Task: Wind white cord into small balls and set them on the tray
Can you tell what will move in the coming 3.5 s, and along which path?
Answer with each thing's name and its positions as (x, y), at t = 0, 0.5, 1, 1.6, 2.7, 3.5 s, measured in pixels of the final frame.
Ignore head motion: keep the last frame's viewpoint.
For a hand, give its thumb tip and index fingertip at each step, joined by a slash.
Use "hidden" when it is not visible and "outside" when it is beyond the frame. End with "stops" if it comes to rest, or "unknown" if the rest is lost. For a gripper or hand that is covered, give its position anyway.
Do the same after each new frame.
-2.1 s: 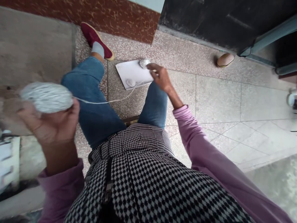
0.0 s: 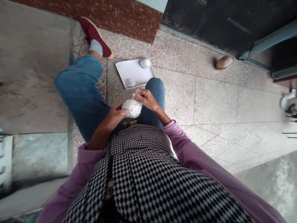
large ball of white cord: (132, 108) (121, 100) (129, 107) (131, 110) hidden (39, 134)
left hand: (130, 109)/(129, 103) (121, 102)/(117, 98) (128, 105)/(125, 101) (129, 107)/(126, 104) unknown
right hand: (125, 89)/(136, 99) (124, 107)/(131, 112) (123, 95)/(133, 104) (120, 94)/(132, 102) (134, 86)/(144, 90) (154, 65)/(159, 76)

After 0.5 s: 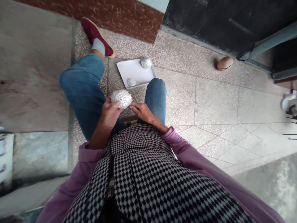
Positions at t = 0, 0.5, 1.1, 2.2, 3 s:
large ball of white cord: (122, 99) (130, 106) (131, 109) hidden (39, 132)
left hand: (121, 101)/(118, 97) (128, 105)/(125, 101) (130, 107)/(126, 103) unknown
right hand: (125, 106)/(131, 112) (124, 94)/(134, 103) (121, 93)/(133, 102) (135, 85)/(145, 90) (154, 65)/(159, 75)

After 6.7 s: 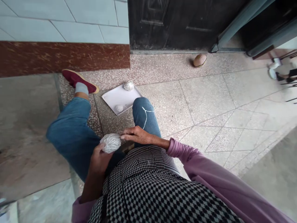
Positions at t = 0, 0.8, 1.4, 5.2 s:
large ball of white cord: (110, 143) (88, 151) hidden (111, 136)
left hand: (107, 139)/(108, 139) (76, 152)/(90, 141) unknown
right hand: (116, 139)/(122, 142) (145, 112)/(148, 116) (152, 113)/(152, 115) (128, 139)/(130, 141)

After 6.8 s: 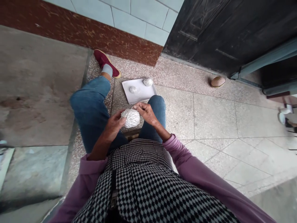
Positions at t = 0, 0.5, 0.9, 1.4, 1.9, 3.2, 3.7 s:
large ball of white cord: (130, 118) (122, 113) (131, 118) (122, 114) (130, 118) hidden (127, 118)
left hand: (127, 117)/(128, 112) (123, 116)/(118, 107) (130, 120)/(126, 112) (128, 118)/(119, 108) (130, 123)/(130, 117) unknown
right hand: (126, 103)/(136, 111) (124, 125)/(129, 130) (129, 103)/(135, 111) (124, 128)/(129, 133) (126, 104)/(134, 112) (123, 113)/(134, 121) (126, 110)/(133, 117)

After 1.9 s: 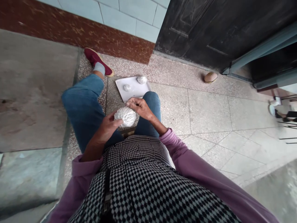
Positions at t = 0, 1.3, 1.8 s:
right hand: (120, 102)/(129, 110) (118, 112)/(130, 119) (121, 107)/(128, 115)

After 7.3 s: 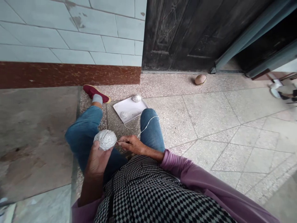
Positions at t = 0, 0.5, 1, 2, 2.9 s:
large ball of white cord: (105, 139) (114, 141) (120, 142) (121, 144) (125, 143)

